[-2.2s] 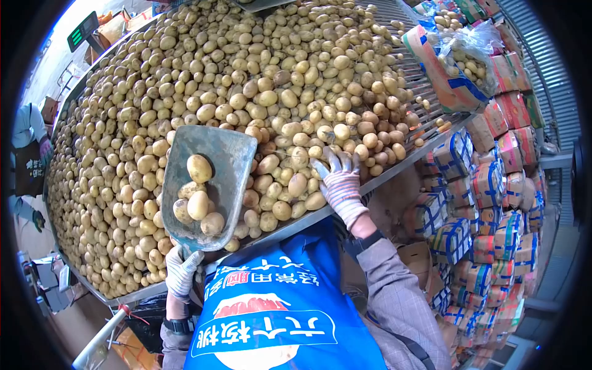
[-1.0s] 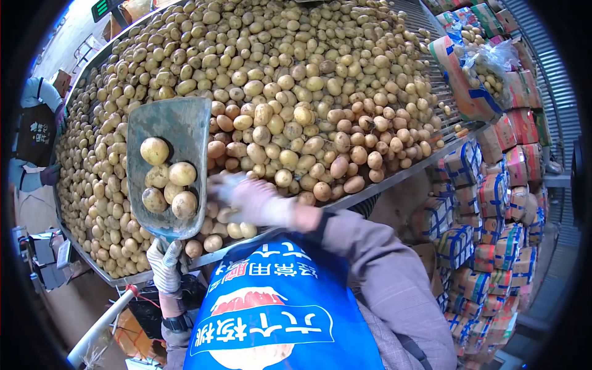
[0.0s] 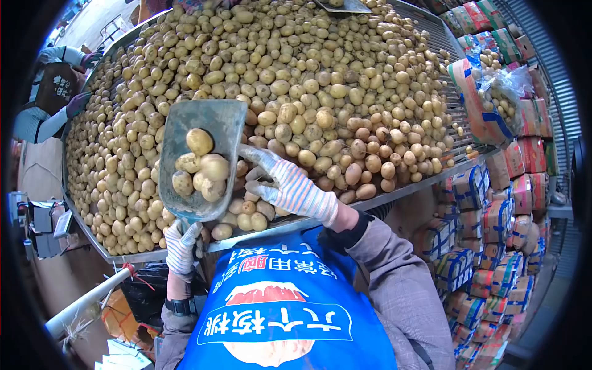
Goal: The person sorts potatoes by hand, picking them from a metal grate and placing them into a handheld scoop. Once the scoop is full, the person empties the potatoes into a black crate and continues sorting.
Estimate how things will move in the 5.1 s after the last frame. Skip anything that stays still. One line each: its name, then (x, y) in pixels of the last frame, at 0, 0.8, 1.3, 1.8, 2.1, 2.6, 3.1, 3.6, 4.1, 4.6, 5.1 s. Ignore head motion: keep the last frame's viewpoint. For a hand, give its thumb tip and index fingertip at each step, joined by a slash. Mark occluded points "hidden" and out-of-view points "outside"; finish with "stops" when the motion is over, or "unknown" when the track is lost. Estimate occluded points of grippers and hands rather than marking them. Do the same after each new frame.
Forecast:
green metal scoop: (201, 160) (171, 168) (179, 176) (268, 140) (284, 135) (284, 136) (277, 154) (275, 175) (276, 175) (283, 171) (292, 175)
yellow potato: (215, 167) (161, 171) (168, 179) hidden hidden hidden hidden hidden hidden hidden hidden
yellow potato: hidden (252, 193) (225, 188) (296, 125) (308, 123) (306, 125) (290, 132) (290, 155) (281, 156) (292, 155) (304, 157)
yellow potato: hidden hidden hidden hidden hidden hidden hidden hidden (228, 156) (262, 196) (274, 201)
left hand: (197, 221)/(198, 229) (179, 227)/(181, 234) (187, 238)/(186, 243) (263, 211)/(260, 204) (216, 192)/(207, 171) (170, 188)/(158, 171) (137, 184)/(126, 168) (177, 164)/(171, 147) (234, 168)/(223, 146) (224, 115)/(225, 99) (245, 126)/(248, 104)
right hand: (249, 188)/(241, 153) (246, 233)/(246, 223) (229, 210)/(224, 176) (275, 195)/(266, 185) (292, 185)/(285, 182) (302, 182)/(299, 175) (313, 186)/(306, 182) (317, 201)/(305, 192) (309, 217)/(303, 217) (318, 208)/(311, 207) (330, 210)/(321, 210)

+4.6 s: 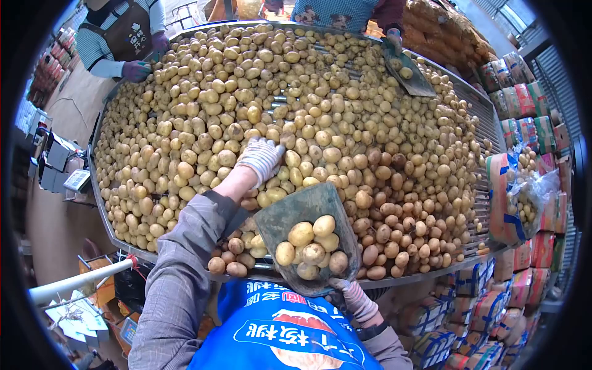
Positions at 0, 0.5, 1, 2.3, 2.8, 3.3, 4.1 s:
green metal scoop: (311, 237) (318, 243) (330, 252) (349, 262) (348, 256) (357, 256) (350, 255)
yellow potato: (324, 226) (334, 231) (348, 242) (366, 254) (363, 247) (372, 249) (367, 247)
yellow potato: (285, 253) (294, 261) (307, 272) (324, 276) (321, 265) (332, 265) (325, 261)
yellow potato: hidden (305, 250) (323, 264) (338, 270) (333, 258) (335, 248) (325, 238)
left hand: (273, 166)/(278, 149) (292, 193)/(301, 171) (249, 185)/(259, 164) (328, 211)/(329, 190) (339, 163)/(342, 150) (357, 177)/(363, 168) (344, 182)/(357, 176)
right hand: (331, 280)/(325, 276) (340, 285)/(332, 281) (353, 292)/(344, 285) (365, 303)/(357, 298) (359, 298)/(353, 292) (366, 299)/(359, 294) (360, 298)/(353, 291)

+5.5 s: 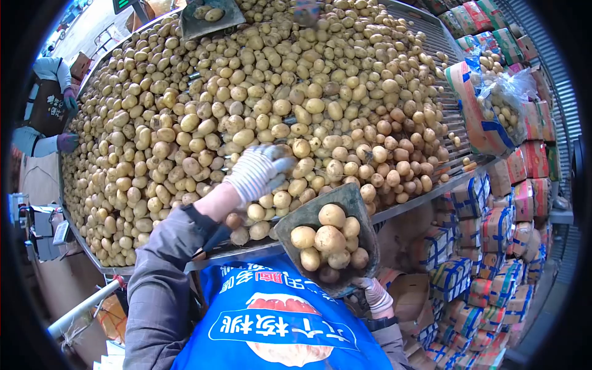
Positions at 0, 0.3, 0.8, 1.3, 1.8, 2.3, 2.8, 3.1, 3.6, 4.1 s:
green metal scoop: (330, 239) (329, 242) (323, 238) (327, 242) (353, 246) (356, 240) (334, 215) (314, 211) (273, 212) (177, 287)
yellow potato: (302, 237) (302, 242) (297, 229) (302, 244) (335, 239) (338, 217) hidden hidden hidden hidden
yellow potato: (332, 216) (331, 221) (325, 211) (331, 220) (365, 220) (368, 205) (327, 183) hidden hidden hidden
yellow potato: (329, 240) (328, 245) (321, 234) (326, 254) (358, 251) (362, 234) (322, 213) hidden hidden hidden
yellow potato: hidden hidden (338, 186) (349, 236) (381, 237) (384, 224) (344, 194) (322, 197) (274, 195) (170, 277)
yellow potato: hidden hidden hidden hidden hidden hidden (293, 207) (287, 200) (239, 203) (162, 291)
left hand: (282, 180)/(291, 160) (313, 186)/(322, 166) (333, 204)/(347, 171) (286, 212)/(304, 195) (212, 178)/(213, 169) (255, 238)/(264, 221) (294, 225)/(294, 182) (290, 229)/(271, 187) (197, 247)/(173, 241) (164, 307)/(156, 312)
right hand: (351, 279)/(345, 277) (352, 281)/(346, 280) (350, 277)/(344, 275) (351, 280)/(344, 270) (357, 287)/(352, 272) (361, 284)/(353, 282) (359, 255)/(349, 250) (356, 247)/(344, 239) (326, 234)/(309, 222) (228, 294)/(215, 293)

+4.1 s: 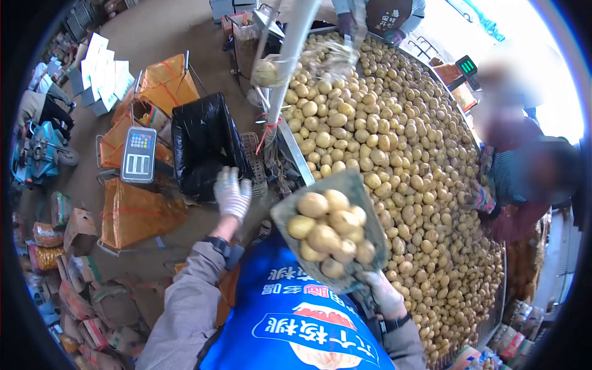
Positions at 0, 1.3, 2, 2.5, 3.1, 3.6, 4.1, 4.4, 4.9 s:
green metal scoop: (331, 228) (332, 205) (379, 187) (391, 208) (384, 221) (402, 207) (396, 215) (395, 218) (390, 229)
yellow potato: hidden hidden (373, 151) (398, 228) (379, 246) (395, 224) (388, 235) (387, 239) (382, 250)
yellow potato: hidden hidden hidden hidden (401, 132) (415, 186) (399, 221) (398, 228) (392, 237)
left hand: (246, 181)/(234, 169) (272, 172)/(270, 159) (371, 160)/(381, 150) (380, 153)/(385, 136) (405, 139)/(407, 128) (429, 163)/(438, 153) (428, 120)/(432, 125) (420, 132)/(420, 140) (360, 148)/(365, 132)
right hand: (359, 288)/(355, 277) (343, 263)/(341, 244) (380, 224)/(374, 216) (401, 248)/(391, 246) (392, 265)/(383, 262) (404, 246)/(394, 243) (397, 256)/(389, 251) (398, 261)/(391, 255) (394, 271)/(384, 267)

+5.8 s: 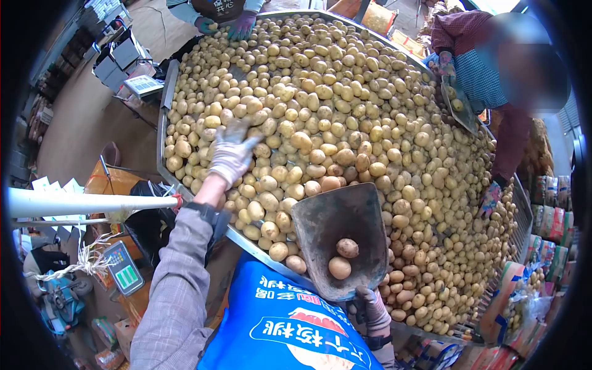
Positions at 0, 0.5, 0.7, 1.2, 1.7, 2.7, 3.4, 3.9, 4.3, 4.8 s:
green metal scoop: (340, 240) (341, 240) (353, 251) (367, 259) (362, 257) (370, 259) (365, 259) (380, 261) (367, 265) (390, 272)
yellow potato: (339, 268) (340, 269) (346, 280) (362, 279) (360, 280) (363, 281) (359, 286) (371, 285) (357, 290) (378, 297)
yellow potato: (347, 248) (346, 250) (355, 261) (380, 271) (344, 266) (371, 264) (365, 267) (380, 269) (365, 272) (389, 278)
yellow potato: hidden hidden hidden hidden (355, 229) (382, 285) (378, 282) (389, 283) (375, 286) (393, 293)
yellow potato: hidden hidden hidden hidden hidden hidden (355, 252) (370, 256) (350, 260) (381, 266)
yellow potato: hidden hidden hidden hidden hidden hidden hidden (287, 251) (350, 274) (372, 288)
left hand: (246, 152)/(258, 134) (240, 132)/(248, 113) (241, 134)/(247, 115) (292, 169)/(296, 151) (340, 217)/(348, 187) (293, 199)/(296, 178) (293, 245)/(298, 220) (295, 275)/(306, 261) (340, 276)/(354, 252) (309, 237)/(318, 214)
right hand: (359, 286)/(352, 283) (358, 288)/(352, 281) (365, 299)/(356, 297) (372, 304)/(366, 303) (375, 298)/(370, 297) (378, 303)/(374, 298) (376, 301)/(371, 299) (386, 305)/(383, 299) (376, 309)/(372, 305) (394, 314)/(384, 311)

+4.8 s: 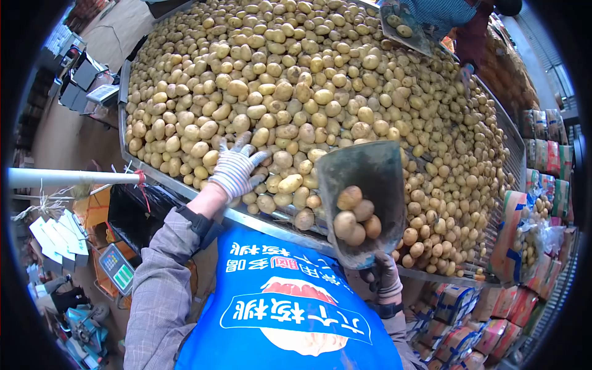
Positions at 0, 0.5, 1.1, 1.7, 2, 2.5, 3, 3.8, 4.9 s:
green metal scoop: (362, 203) (388, 202) (397, 210) (415, 221) (402, 222) (384, 214) (380, 208) (374, 200) (373, 170)
yellow potato: (354, 234) (373, 231) (382, 239) (396, 243) (381, 243) (368, 237) (366, 235) (362, 230) (365, 199)
yellow potato: (363, 210) (388, 212) (398, 220) (413, 233) (400, 234) (385, 227) (383, 222) (379, 214) (376, 183)
yellow potato: (372, 227) (392, 230) (402, 237) (412, 249) (399, 250) (387, 243) (386, 238) (384, 231) (384, 199)
yellow potato: (350, 197) (399, 192) (403, 200) (419, 215) (406, 216) (389, 208) (384, 204) (378, 195) (388, 172)
yellow potato: (345, 224) (375, 209) (382, 218) (401, 224) (388, 224) (365, 219) (362, 217) (356, 213) (355, 181)
yellow potato: hidden hidden hidden hidden hidden hidden hidden (317, 139) (370, 164)
left hand: (262, 178)/(265, 152) (245, 155)/(243, 143) (302, 209)/(302, 188) (301, 210)/(303, 190) (342, 159)/(349, 140) (348, 136)/(363, 126) (353, 106)/(372, 118) (321, 123)/(323, 134) (372, 90)/(376, 78)
right hand: (378, 252)/(366, 250) (393, 252)/(381, 258) (401, 257)/(394, 254) (407, 263)/(403, 257) (391, 264)/(383, 263) (376, 260)/(375, 251) (379, 258)/(376, 250) (376, 254)/(373, 246) (381, 219)/(375, 212)

